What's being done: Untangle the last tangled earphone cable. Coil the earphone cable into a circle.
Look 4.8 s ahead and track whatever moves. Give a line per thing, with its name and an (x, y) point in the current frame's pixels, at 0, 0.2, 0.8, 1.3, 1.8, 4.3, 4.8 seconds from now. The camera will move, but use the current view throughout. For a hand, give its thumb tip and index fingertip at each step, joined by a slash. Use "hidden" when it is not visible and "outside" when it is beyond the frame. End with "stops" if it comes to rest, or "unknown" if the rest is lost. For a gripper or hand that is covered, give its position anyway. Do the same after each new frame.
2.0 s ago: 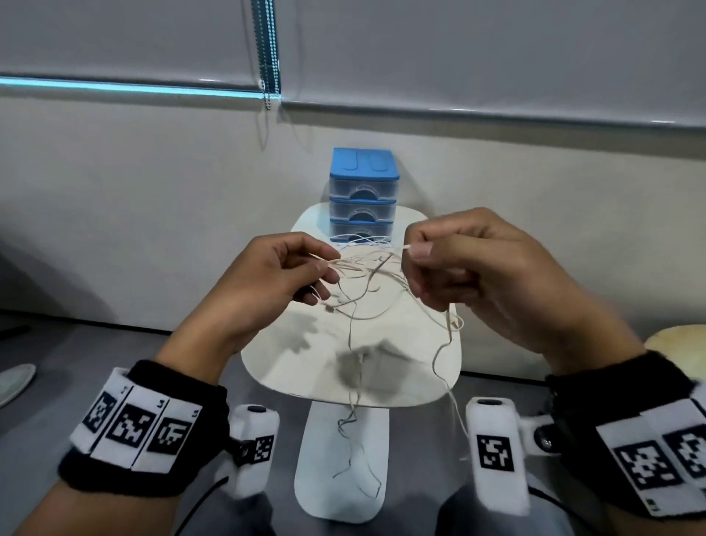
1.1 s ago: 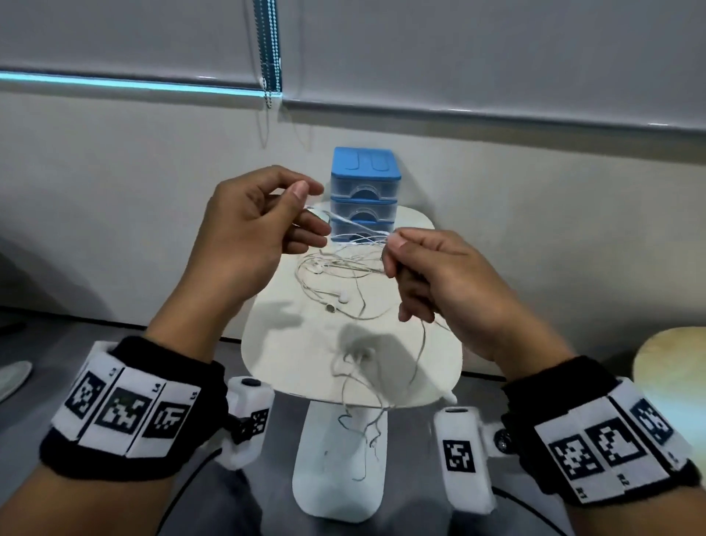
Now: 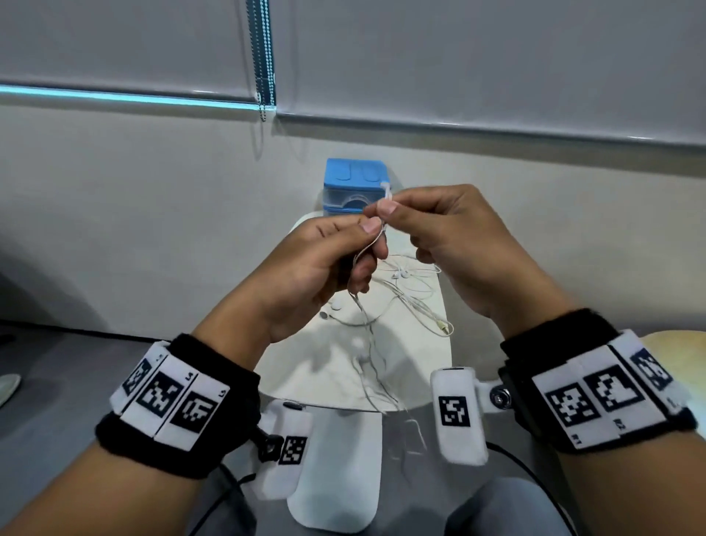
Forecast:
white thin-cord earphones: (371, 245) (379, 225) (381, 286) (370, 341) (402, 294) (371, 299) (352, 351)
left hand: (375, 226)/(380, 260) (376, 231)/(369, 266) (332, 290)/(315, 328) (351, 313)/(353, 337) (372, 302)/(383, 316) (342, 302)/(337, 337) (379, 317)/(374, 343)
right hand: (387, 204)/(373, 214) (404, 183)/(388, 190) (504, 240)/(493, 242) (336, 349)/(344, 374) (431, 273)/(426, 291) (528, 416)/(529, 422) (388, 355)/(365, 341)

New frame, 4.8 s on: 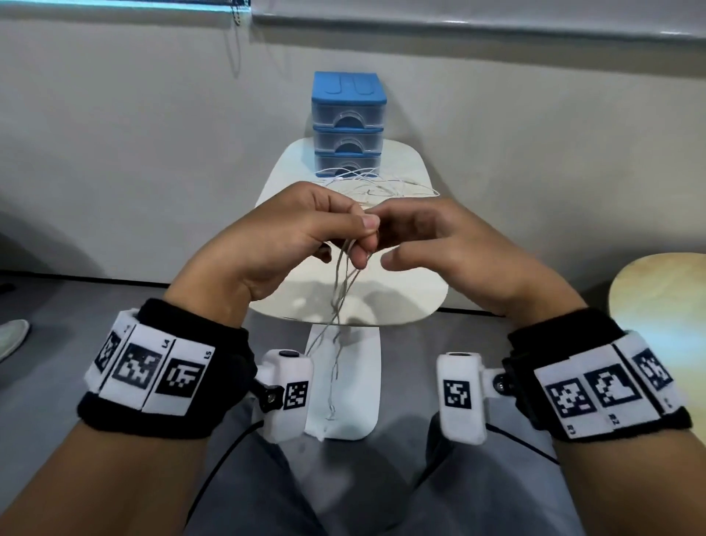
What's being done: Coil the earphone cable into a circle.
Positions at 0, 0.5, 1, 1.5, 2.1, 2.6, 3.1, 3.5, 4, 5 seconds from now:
white thin-cord earphones: (347, 260) (350, 214) (409, 220) (341, 256) (380, 200) (350, 201) (344, 186) (303, 232) (321, 216) (332, 208)
left hand: (375, 225)/(370, 251) (343, 222)/(338, 249) (352, 241)/(349, 266) (362, 220)/(360, 254) (347, 227)/(334, 264) (340, 229)/(353, 268) (277, 142)/(298, 174) (324, 157)/(359, 184) (286, 135)/(329, 144) (336, 186)/(376, 207)
right hand: (385, 263)/(361, 250) (414, 185)/(410, 221) (522, 183)/(502, 202) (466, 238)/(457, 222) (415, 159)/(409, 188) (379, 158)/(376, 191) (402, 230)/(402, 254) (339, 224)/(334, 224) (329, 232)/(324, 261) (358, 203)/(336, 216)

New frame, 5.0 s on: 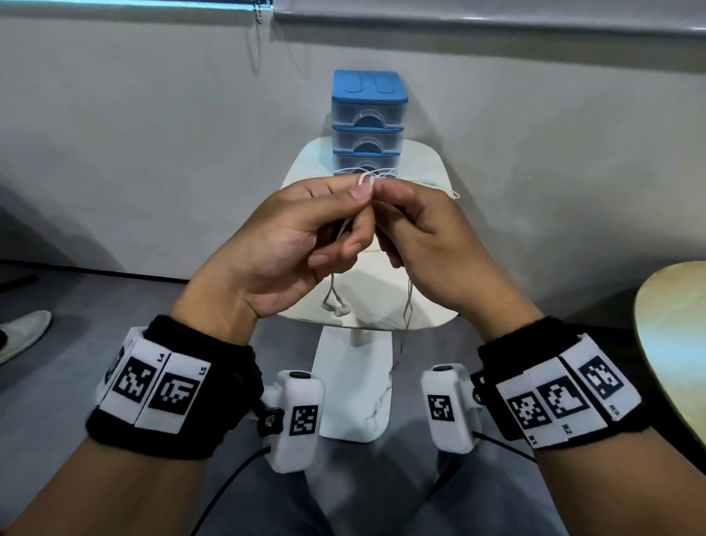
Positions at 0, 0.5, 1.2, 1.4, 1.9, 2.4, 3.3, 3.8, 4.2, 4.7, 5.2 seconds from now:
white thin-cord earphones: (355, 210) (357, 222) (376, 211) (396, 205) (376, 219) (376, 221) (369, 199) (364, 199) (340, 268) (374, 292) (374, 295)
left hand: (360, 187)/(401, 210) (375, 182)/(406, 196) (364, 192)/(394, 217) (391, 198)/(425, 213) (368, 222)/(393, 234) (378, 198)/(398, 195) (370, 194)/(384, 216) (365, 163)/(387, 153) (387, 156)/(390, 279) (369, 259)/(373, 267) (370, 266)/(376, 265)
right hand: (380, 205)/(358, 218) (386, 198)/(380, 225) (404, 192)/(405, 224) (431, 172)/(429, 203) (400, 200)/(406, 239) (391, 259)/(406, 293) (391, 239)/(405, 274) (375, 249)/(393, 271) (371, 257)/(356, 263) (374, 263)/(388, 277) (385, 271)/(378, 271)

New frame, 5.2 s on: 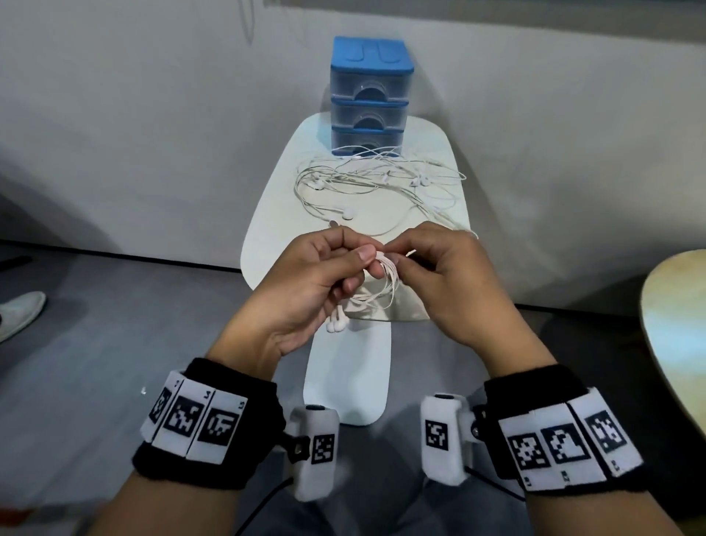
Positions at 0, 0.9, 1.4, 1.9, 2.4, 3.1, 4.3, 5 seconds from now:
white thin-cord earphones: (373, 284) (372, 289) (365, 272) (388, 252) (378, 249) (369, 271) (367, 241) (365, 222)
left hand: (369, 253)/(376, 252) (380, 257)/(391, 259) (377, 250)/(375, 257) (381, 229)/(379, 239) (376, 220)/(376, 231) (372, 230)/(374, 244) (370, 227)/(372, 218) (359, 196)/(362, 194)
right hand: (385, 258)/(378, 258) (386, 281)/(400, 243) (409, 269)/(393, 252) (384, 249)/(381, 247) (391, 245)/(413, 202) (387, 276)/(378, 230) (387, 233)/(421, 210) (379, 239)/(365, 178)

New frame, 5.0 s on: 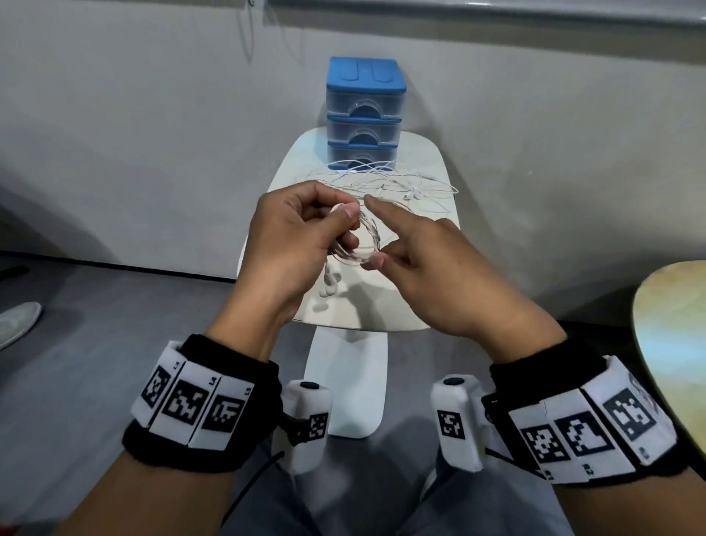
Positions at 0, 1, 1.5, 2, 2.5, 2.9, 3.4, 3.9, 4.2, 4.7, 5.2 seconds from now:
white thin-cord earphones: (356, 235) (344, 271) (332, 275) stops
cream flat-cord earphones: (381, 198) (381, 198) (381, 198) (381, 198) (389, 177) outside outside outside (391, 27) (374, 166) (376, 202)
left hand: (352, 210)/(355, 209) (342, 257)/(345, 241) (327, 265)/(321, 265) (333, 247)/(326, 250) (331, 189)/(330, 191) (373, 117)/(369, 123) outside outside outside (360, 141)/(388, 152) (373, 237)/(382, 261)
right hand: (372, 252)/(359, 193) (359, 271)/(371, 264) (356, 269)/(358, 272) (374, 252)/(376, 257) (437, 198)/(446, 211) outside (596, 123)/(578, 130) outside (458, 266)/(447, 250) (375, 279)/(367, 267) (398, 213)/(371, 207)

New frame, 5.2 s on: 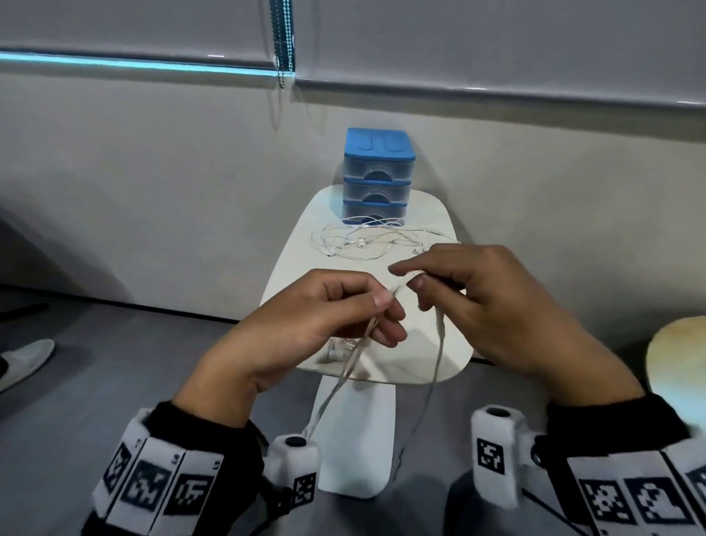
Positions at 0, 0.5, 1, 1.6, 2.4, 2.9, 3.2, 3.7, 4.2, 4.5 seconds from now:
cream flat-cord earphones: (399, 284) (418, 257) (437, 270) (302, 272) (360, 306) (337, 277) (334, 271) (349, 266) (372, 269) (372, 258)
left hand: (389, 298)/(397, 319) (410, 312)/(419, 342) (391, 316)/(395, 365) (290, 217)/(321, 221) (360, 259)/(393, 316) (341, 253)/(360, 231) (338, 249)/(359, 223) (361, 262)/(380, 224) (373, 274)/(384, 229) (371, 273)/(380, 221)
right hand: (411, 277)/(386, 269) (436, 238)/(418, 231) (483, 212)/(465, 231) (373, 350)/(391, 384) (410, 266)/(424, 287) (378, 309)/(362, 329) (368, 294)/(358, 300) (372, 301)/(356, 303) (385, 315)/(371, 320) (390, 322)/(391, 336)

